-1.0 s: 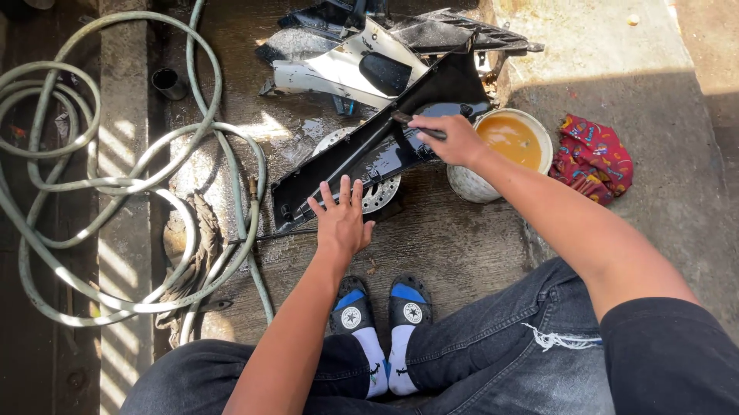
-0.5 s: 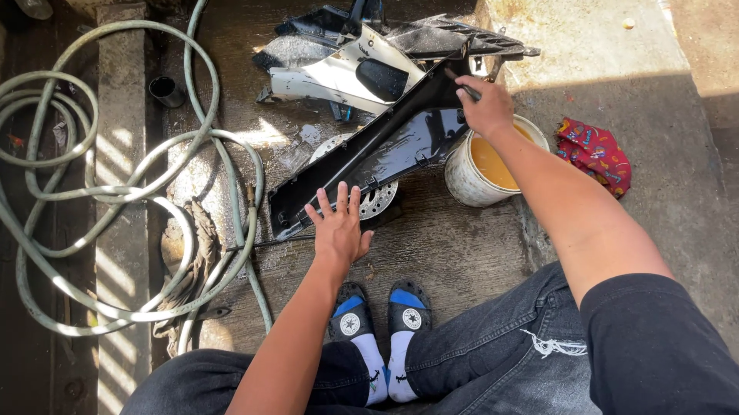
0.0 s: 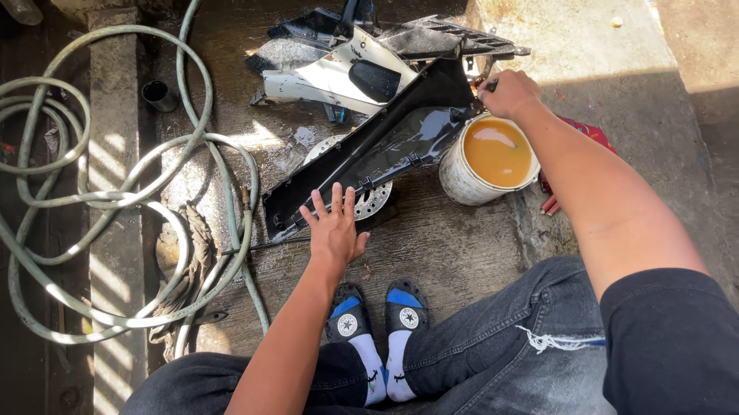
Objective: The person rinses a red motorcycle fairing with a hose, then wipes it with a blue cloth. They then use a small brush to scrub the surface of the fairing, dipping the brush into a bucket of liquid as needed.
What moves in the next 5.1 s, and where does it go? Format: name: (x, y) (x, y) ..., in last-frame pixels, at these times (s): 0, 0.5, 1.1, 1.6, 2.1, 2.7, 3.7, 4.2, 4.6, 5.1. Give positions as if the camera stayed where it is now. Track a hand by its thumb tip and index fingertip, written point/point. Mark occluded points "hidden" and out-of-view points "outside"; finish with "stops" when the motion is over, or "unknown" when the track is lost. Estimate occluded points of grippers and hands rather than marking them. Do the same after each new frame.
small dark-handled brush: (486, 89) (490, 96) (512, 136) (492, 104) (472, 118) (503, 109) (427, 138) (374, 169) (351, 161) (473, 104)
right hand: (487, 94)/(483, 97) (491, 94)/(486, 96) (507, 131)/(524, 131) (488, 102)/(489, 111) (471, 116)/(470, 117) (499, 103)/(503, 104) (425, 138)/(421, 136) (374, 172)/(369, 169) (351, 170)/(344, 164) (469, 104)/(471, 101)

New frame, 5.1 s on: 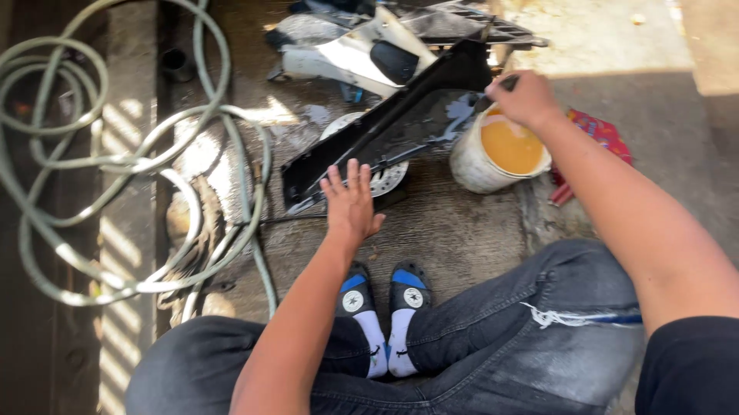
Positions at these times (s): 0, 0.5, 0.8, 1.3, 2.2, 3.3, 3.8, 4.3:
small dark-handled brush: (497, 92) (497, 101) (384, 140) (333, 158) (302, 177) (571, 92) hidden hidden
left hand: (381, 215)/(361, 166) (373, 219)/(355, 169) (374, 220)/(356, 169) (376, 216)/(357, 170) (367, 217)/(344, 177) (360, 211)/(340, 166) (363, 217)/(347, 167) (361, 215)/(347, 171)
right hand: (493, 91)/(495, 89) (497, 99)/(504, 100) (385, 142)/(380, 136) (328, 165)/(323, 158) (301, 187)/(294, 180) (596, 69)/(576, 82) (559, 179)/(562, 159) (550, 165)/(559, 146)

